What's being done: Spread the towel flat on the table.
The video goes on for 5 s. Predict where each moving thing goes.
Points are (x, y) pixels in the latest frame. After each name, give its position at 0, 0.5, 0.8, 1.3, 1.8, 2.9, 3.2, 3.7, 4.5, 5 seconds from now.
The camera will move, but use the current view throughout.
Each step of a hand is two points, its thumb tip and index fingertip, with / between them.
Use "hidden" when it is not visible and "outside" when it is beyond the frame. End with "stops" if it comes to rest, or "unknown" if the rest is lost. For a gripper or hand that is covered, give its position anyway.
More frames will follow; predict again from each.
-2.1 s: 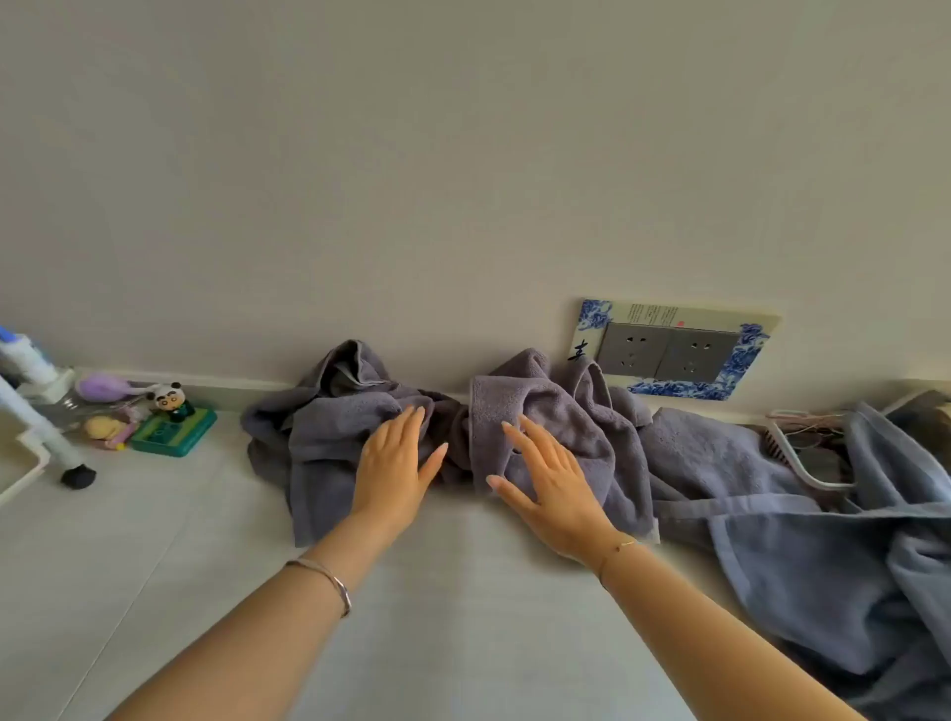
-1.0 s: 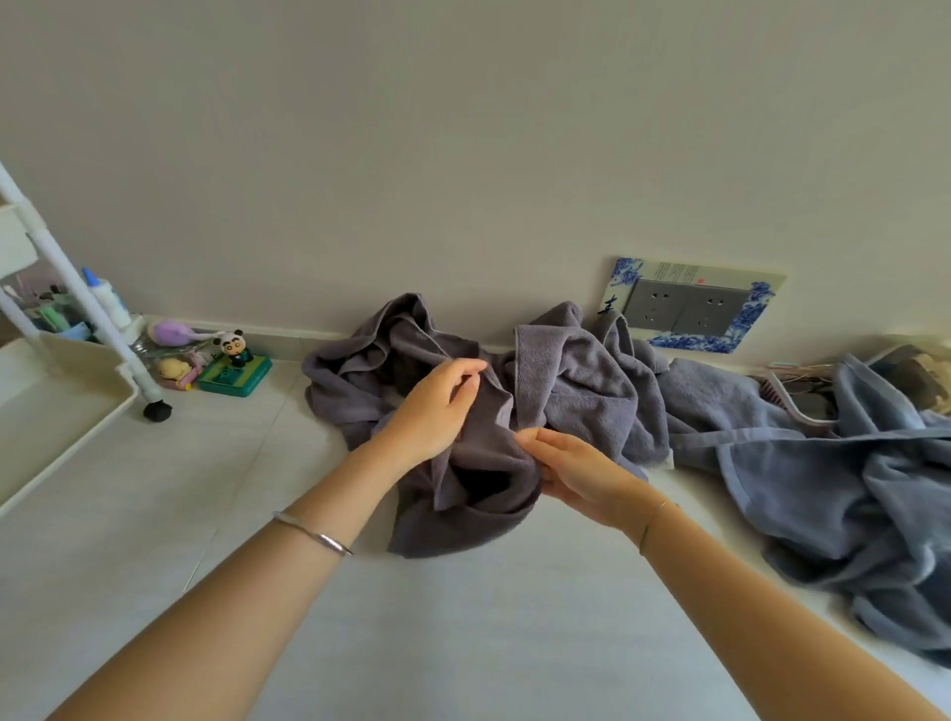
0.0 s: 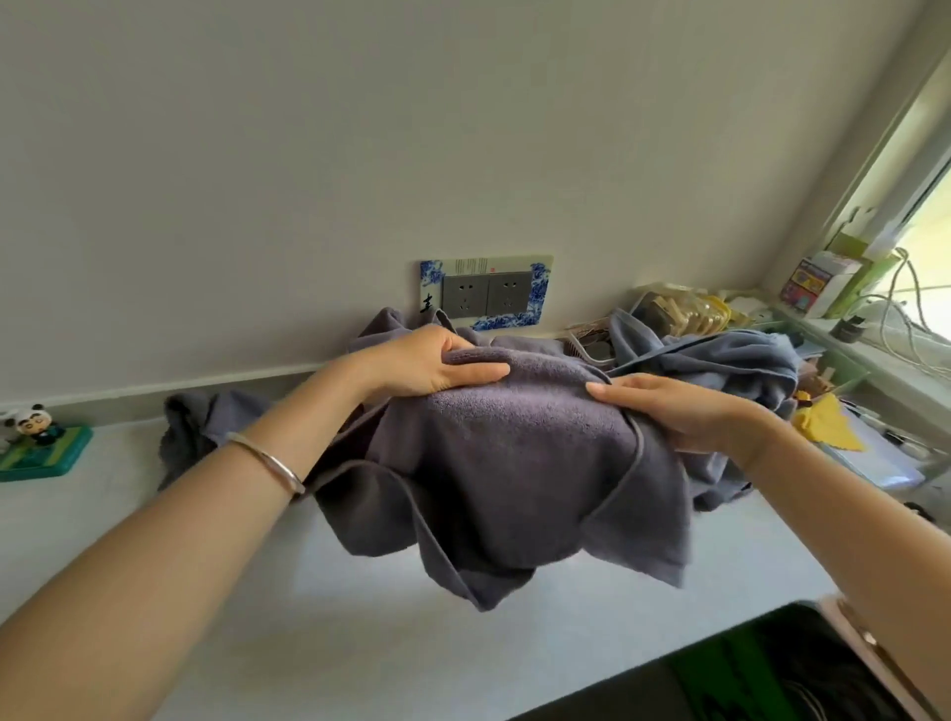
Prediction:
gray-purple bath towel: (461, 468) (477, 515) (501, 496) (536, 453) (564, 452) (571, 481) (537, 489) (520, 481) (488, 529) (459, 547)
left hand: (507, 366)/(478, 391) (548, 415)/(533, 437) (533, 379)/(529, 393) (611, 382)/(598, 372) (634, 330)/(637, 352) (606, 339)/(596, 331) (523, 399)/(511, 383) (376, 464)/(353, 439) (343, 567)/(340, 555) (304, 553)/(302, 566)
right hand: (588, 392)/(578, 420) (627, 457)/(621, 473) (658, 452)/(659, 462) (663, 376)/(641, 384) (716, 372)/(656, 365) (719, 358)/(736, 378) (717, 357)/(733, 360) (446, 474)/(450, 457) (391, 624)/(413, 601) (393, 494)/(408, 501)

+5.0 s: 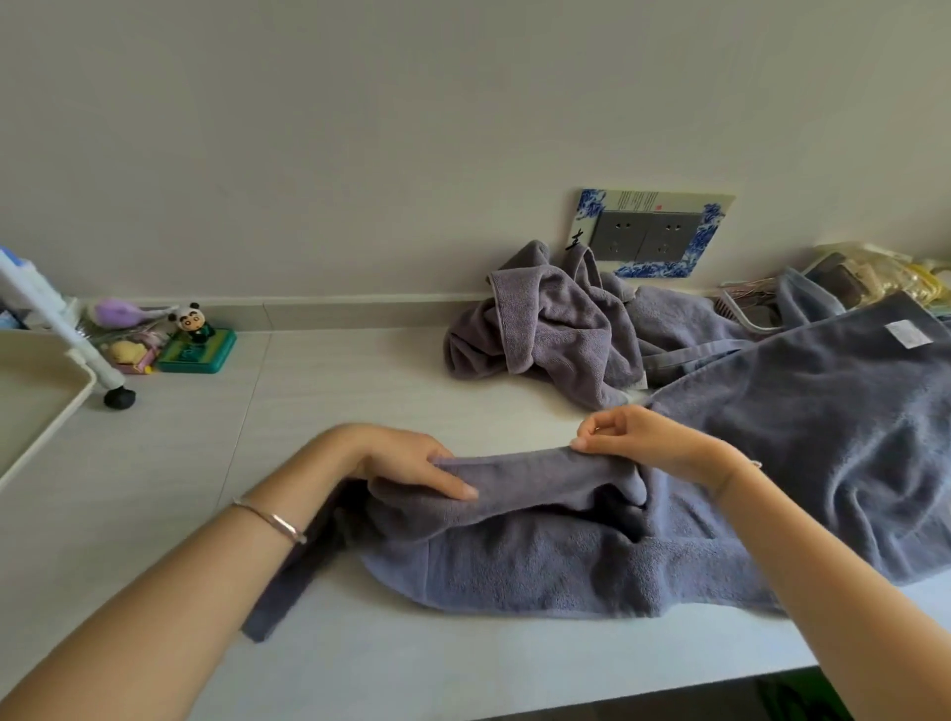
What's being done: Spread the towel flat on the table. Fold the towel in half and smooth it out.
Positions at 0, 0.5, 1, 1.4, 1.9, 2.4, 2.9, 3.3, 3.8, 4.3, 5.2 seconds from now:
gray-purple bath towel: (632, 513) (579, 525) (536, 522) (513, 530) (489, 552) (399, 529) (294, 522) (461, 521) (461, 521) (461, 521) (572, 499)
left hand: (475, 492)/(468, 503) (390, 429)/(374, 399) (324, 503)/(314, 498) (295, 506)/(305, 481) (278, 481)/(280, 448) (254, 489)/(261, 470) (116, 500)/(89, 508) (251, 476)/(236, 440) (361, 462)/(357, 427) (353, 455)/(345, 418) (551, 399)/(534, 405)
right hand: (569, 446)/(579, 455) (488, 425)/(491, 410) (346, 465)/(373, 450) (345, 509)/(320, 444) (303, 518)/(334, 502) (257, 394)/(257, 399) (206, 385)/(218, 365) (269, 449)/(277, 417) (404, 474)/(415, 438) (467, 416)/(477, 399) (580, 418)/(600, 421)

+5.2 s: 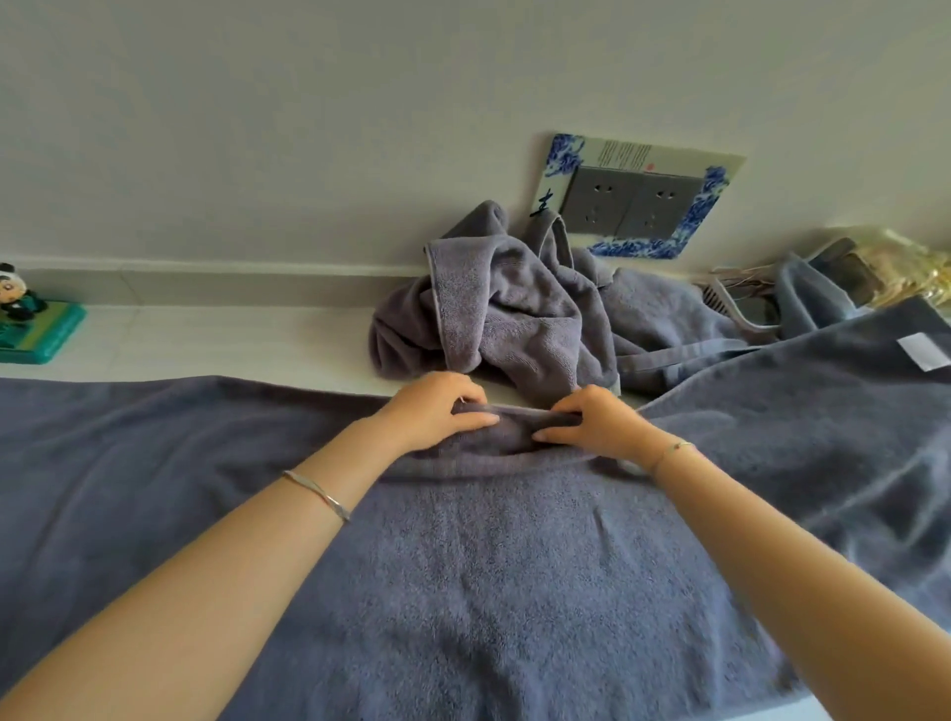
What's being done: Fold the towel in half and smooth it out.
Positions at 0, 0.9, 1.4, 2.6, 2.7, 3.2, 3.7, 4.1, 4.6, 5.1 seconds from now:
gray-purple bath towel: (520, 543) (478, 525) (478, 525) (586, 519) (559, 524) (352, 596) (285, 582) (279, 627) (274, 639) (279, 624)
left hand: (498, 416)/(476, 422) (465, 511)/(450, 469) (485, 489)/(458, 445) (818, 430)/(797, 410) (742, 424)/(728, 407) (316, 472)/(385, 483) (178, 567)/(169, 533) (269, 635)/(229, 579) (200, 591)/(232, 638) (245, 663)/(195, 714)
right hand: (536, 436)/(561, 440) (499, 503)/(500, 458) (710, 539)/(708, 498) outside (950, 370)/(912, 350) (391, 364)/(363, 351) (365, 478)/(362, 455) (405, 549)/(415, 496) (321, 627)/(321, 608) (295, 530)/(313, 476)

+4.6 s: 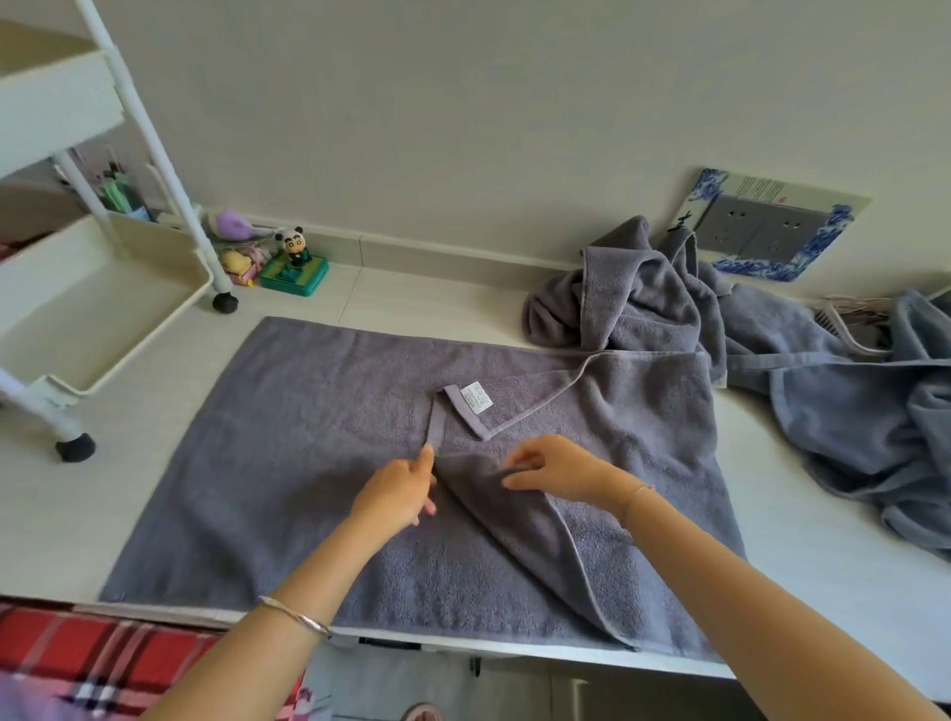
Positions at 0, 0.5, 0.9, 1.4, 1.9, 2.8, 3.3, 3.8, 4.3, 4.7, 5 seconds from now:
gray-purple bath towel: (461, 491) (457, 488) (493, 486) (480, 454) (367, 457) (331, 442) (377, 461) (377, 461) (377, 461) (369, 471) (382, 471)
left hand: (429, 442)/(433, 484) (447, 497)/(420, 515) (490, 473)/(493, 471) (409, 380)/(423, 393) (193, 468)/(197, 459) (167, 468)/(138, 477) (223, 471)/(225, 434) (291, 479)/(287, 458) (484, 499)/(482, 453) (518, 539)/(520, 509) (517, 543)/(521, 509)
right hand: (501, 483)/(499, 473) (471, 430)/(482, 398) (534, 362)/(535, 372) (478, 163)/(474, 183) (305, 296)/(305, 309) (275, 314)/(284, 312) (279, 404)/(290, 385) (473, 486)/(488, 447) (600, 520)/(594, 520) (593, 571)/(578, 570) (567, 644)/(577, 620)

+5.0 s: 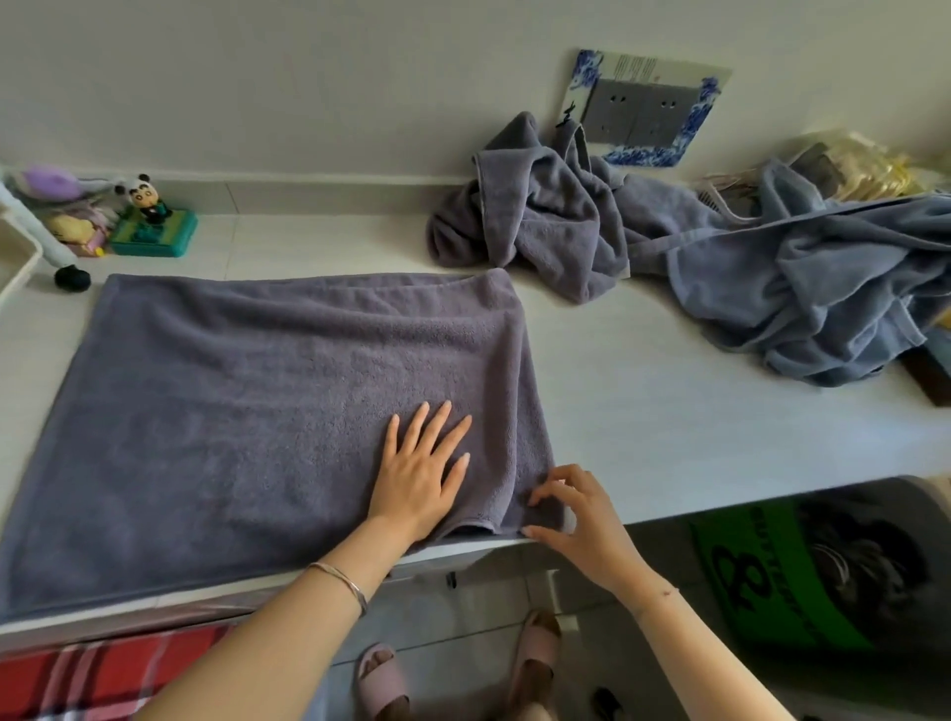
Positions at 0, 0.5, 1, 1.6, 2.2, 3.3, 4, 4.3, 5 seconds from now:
gray-purple bath towel: (305, 416) (310, 416) (310, 416) (310, 416) (355, 397) (345, 429) (332, 438) (336, 432) (272, 435)
left hand: (462, 457)/(461, 426) (464, 458)/(462, 423) (394, 385)/(379, 353) (393, 355)/(380, 326) (362, 289)/(360, 288) (361, 310)/(338, 281) (432, 419)/(425, 388) (442, 407)/(432, 379) (191, 427)/(214, 407)
right hand: (522, 530)/(527, 508) (512, 469)/(507, 434) (506, 421)/(506, 382) (491, 359)/(495, 359) (484, 311)/(492, 306) (500, 315)/(513, 292) (544, 373)/(545, 372) (554, 366)/(551, 393) (248, 306)/(241, 300)

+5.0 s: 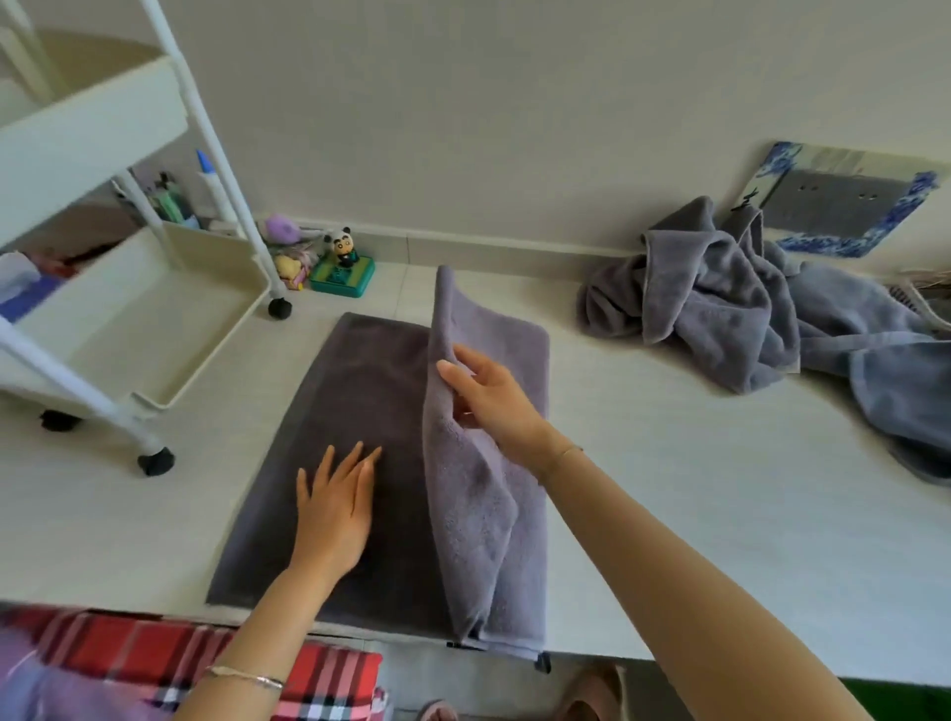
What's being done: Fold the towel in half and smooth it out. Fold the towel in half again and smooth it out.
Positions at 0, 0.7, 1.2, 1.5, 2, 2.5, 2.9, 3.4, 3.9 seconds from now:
gray-purple bath towel: (416, 476) (471, 474) (522, 498) (524, 503) (528, 499) (532, 480) (530, 467) (533, 459) (529, 446)
left hand: (365, 462)/(378, 442) (405, 451)/(419, 444) (517, 463)/(503, 422) (452, 429)/(467, 406) (424, 443)/(416, 431) (422, 405)/(413, 405) (417, 393)/(411, 390) (444, 393)/(435, 390) (430, 382)/(417, 381)
right hand: (442, 364)/(431, 354) (513, 464)/(515, 439) (554, 505)/(561, 506) (577, 449)/(583, 415) (643, 458)/(664, 455) (646, 406)/(657, 423) (645, 385)/(654, 386) (630, 382)/(642, 395) (634, 364)/(637, 364)

